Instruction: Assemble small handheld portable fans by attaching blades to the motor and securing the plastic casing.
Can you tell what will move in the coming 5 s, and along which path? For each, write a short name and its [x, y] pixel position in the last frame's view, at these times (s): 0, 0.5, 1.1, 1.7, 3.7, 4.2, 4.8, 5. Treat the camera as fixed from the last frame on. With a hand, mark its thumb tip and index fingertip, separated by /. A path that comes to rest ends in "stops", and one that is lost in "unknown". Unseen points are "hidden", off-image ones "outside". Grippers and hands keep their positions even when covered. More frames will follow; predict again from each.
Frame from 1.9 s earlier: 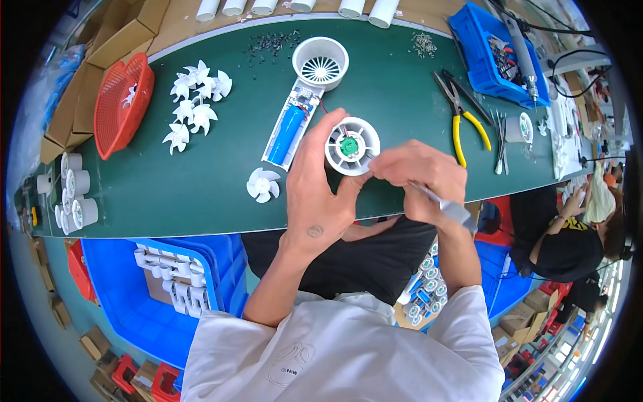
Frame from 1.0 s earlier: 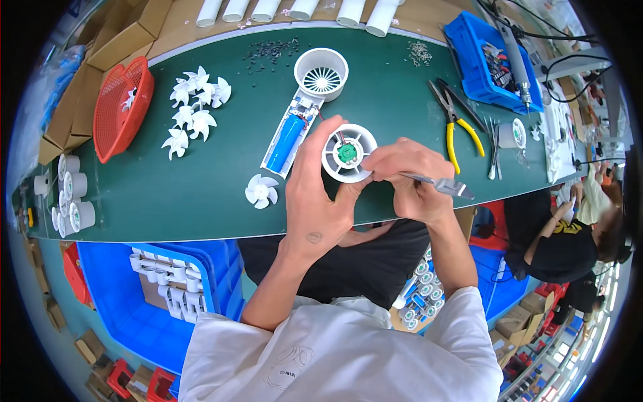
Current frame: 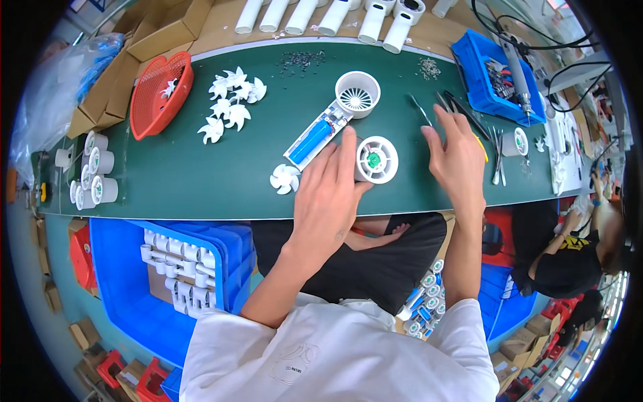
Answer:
white cylindrical motor housing: [375, 160] [387, 153] [378, 157] [372, 159] [365, 164] stops
metal pry spatula: [426, 119] [435, 141] stops
white plastic fan blade: [284, 179] [284, 179] [284, 179] [284, 179] [356, 162] [357, 161] [362, 166] [364, 167]
white plastic fan blade: hidden [268, 165] [184, 168] [171, 162] stops
left hand: [366, 183]/[350, 129] [282, 173]/[267, 142] [199, 175]/[158, 146] [250, 181]/[229, 154] [341, 167]/[350, 153] [342, 169]/[352, 156] [351, 192]/[362, 165] [353, 193]/[366, 167]
right hand: [433, 132]/[439, 111] [392, 167]/[391, 123] [388, 168]/[388, 133] [377, 180]/[379, 139] [354, 191]/[373, 146] [353, 191]/[372, 147] [361, 192]/[375, 150] [360, 195]/[375, 152]

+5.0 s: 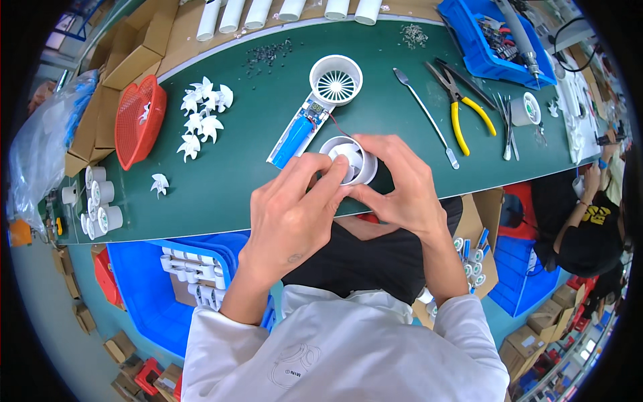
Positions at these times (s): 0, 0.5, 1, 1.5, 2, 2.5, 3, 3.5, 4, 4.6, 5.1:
white cylindrical motor housing: [351, 161] [353, 150] [342, 124] [345, 127] [378, 115] [392, 40] [354, 32] [331, 52] [346, 67] hidden hidden
white fan body with blue battery: [316, 109] [316, 109] [316, 109] [316, 109] [319, 99] [303, 34] [272, 41] [263, 51] [290, 79] [128, 308] [130, 361]
white plastic fan blade: [347, 161] [351, 146] hidden hidden hidden hidden hidden hidden hidden hidden hidden
left hand: [339, 191]/[347, 162] [340, 182]/[345, 144] [343, 151]/[334, 93] [340, 149]/[335, 95] [326, 125]/[304, 91] [320, 54]/[300, 32] [303, 40]/[304, 36] [293, 46]/[301, 30] [346, 109]/[340, 46] outside outside/[115, 393]
right hand: [350, 190]/[357, 141] [353, 176]/[364, 119] [357, 118]/[345, 100] [360, 124]/[344, 102] [399, 113]/[379, 80] [397, 38]/[384, 11] [386, 5]/[346, 9] [359, 25]/[327, 37] [355, 20]/[334, 78] [328, 38]/[323, 72] [330, 32]/[325, 52]

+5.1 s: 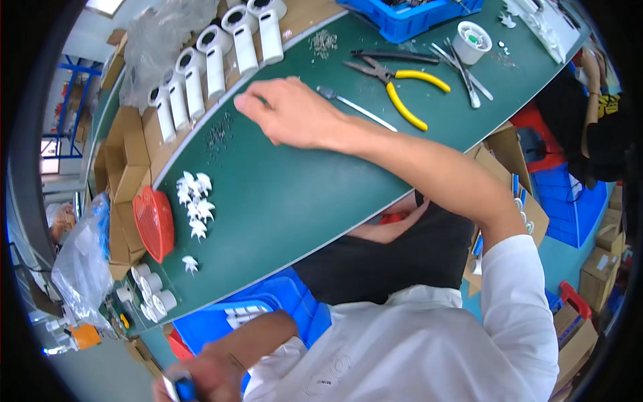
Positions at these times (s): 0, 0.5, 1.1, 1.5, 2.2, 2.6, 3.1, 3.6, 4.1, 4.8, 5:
white cylindrical motor housing: hidden hidden hidden [217, 176] [288, 135] [293, 139] [312, 160] [329, 154] [295, 153] [255, 111] [260, 123]
white fan body with blue battery: [181, 388] [178, 393] [193, 393] [156, 224] [231, 144] [240, 146] [208, 148] [262, 154] [241, 159] [272, 156] [273, 154]
left hand: outside outside outside [216, 198]/[171, 167] [255, 146]/[251, 143] [259, 150]/[255, 148] [229, 148]/[229, 150] [276, 166]/[253, 144] [259, 191]/[256, 182] [281, 173]/[261, 153] [280, 170]/[266, 150]
right hand: [241, 98]/[255, 110] [241, 101]/[253, 103] [245, 105]/[252, 107] [230, 137]/[208, 94] [288, 143]/[267, 111] [288, 154]/[266, 132] [296, 171]/[290, 156] [331, 180]/[308, 124] [309, 198]/[280, 159] [292, 121]/[220, 110] [297, 123]/[226, 126]

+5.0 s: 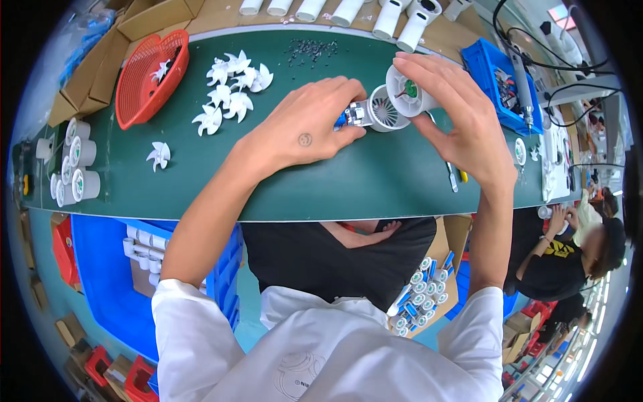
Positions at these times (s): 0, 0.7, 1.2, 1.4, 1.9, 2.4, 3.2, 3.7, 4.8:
white cylindrical motor housing: [411, 88] [397, 98] [393, 94] [398, 99] [398, 97] [397, 100] [403, 96] [400, 102] [392, 107]
left hand: [358, 129]/[356, 103] [361, 127]/[360, 112] [358, 110]/[358, 102] [360, 112]/[360, 103] [356, 108]/[358, 101] [356, 105]/[357, 100] [358, 99]/[358, 94] [351, 88]/[347, 85] [359, 106]/[354, 104]
right hand: [422, 112]/[400, 65] [407, 126]/[391, 77] [394, 123]/[394, 76] [390, 128]/[405, 87] [403, 119]/[406, 92] [402, 120]/[407, 95] [412, 115]/[416, 89] [409, 118]/[412, 96] [395, 127]/[400, 106]

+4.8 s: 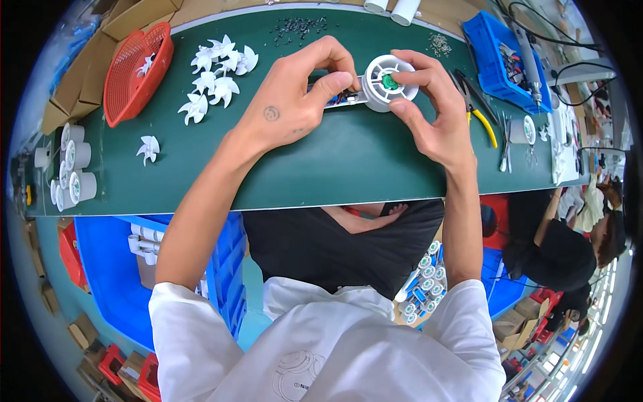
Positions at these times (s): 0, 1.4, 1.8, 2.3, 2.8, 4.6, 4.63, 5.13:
white cylindrical motor housing: [390, 80] [390, 81] [390, 80] [395, 72] [406, 76] [365, 136] [364, 138] [336, 227]
white fan body with blue battery: [355, 92] [359, 89] [356, 87] [362, 90] [378, 107] [366, 173] [364, 174] [372, 195]
left hand: [351, 80]/[347, 79] [352, 94]/[351, 89] [343, 68]/[340, 66] [341, 72]/[337, 72] [353, 77]/[354, 80] [359, 161]/[360, 132] [360, 163]/[362, 132] [356, 230]/[332, 159]
right hand: [394, 101]/[397, 79] [394, 99]/[399, 58] [394, 101]/[398, 59] [390, 106]/[406, 52] [416, 106]/[415, 54] [400, 190]/[397, 179] [400, 195]/[397, 184] [400, 250]/[403, 244]

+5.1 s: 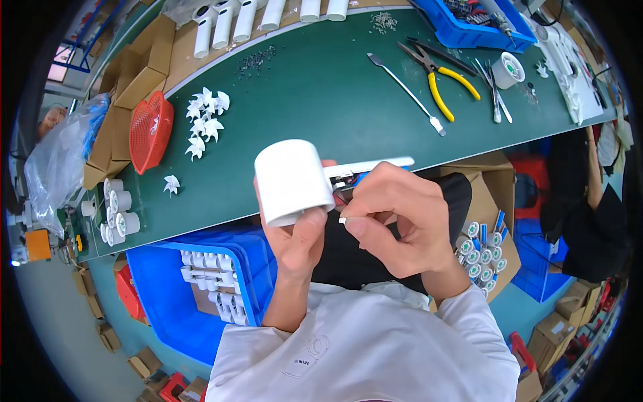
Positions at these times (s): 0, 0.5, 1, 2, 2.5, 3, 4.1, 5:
white cylindrical motor housing: [298, 213] hidden hidden hidden [321, 42] [303, 32] [311, 37] [313, 37]
white fan body with blue battery: [327, 179] [324, 199] [321, 200] [314, 177] [337, 79] [307, 64] [314, 68] [318, 68]
left hand: [314, 212]/[286, 158] [333, 225]/[279, 188] [313, 225]/[272, 199] [322, 203]/[261, 169] [326, 76]/[318, 44] [299, 54]/[287, 36] [303, 67]/[290, 47] [308, 67]/[290, 46]
right hand: [353, 223]/[350, 216] [355, 208]/[351, 203] [343, 208]/[345, 202] [336, 190]/[336, 181] [363, 70]/[326, 98] [315, 51]/[305, 65] [323, 66]/[322, 68] [327, 64]/[326, 62]

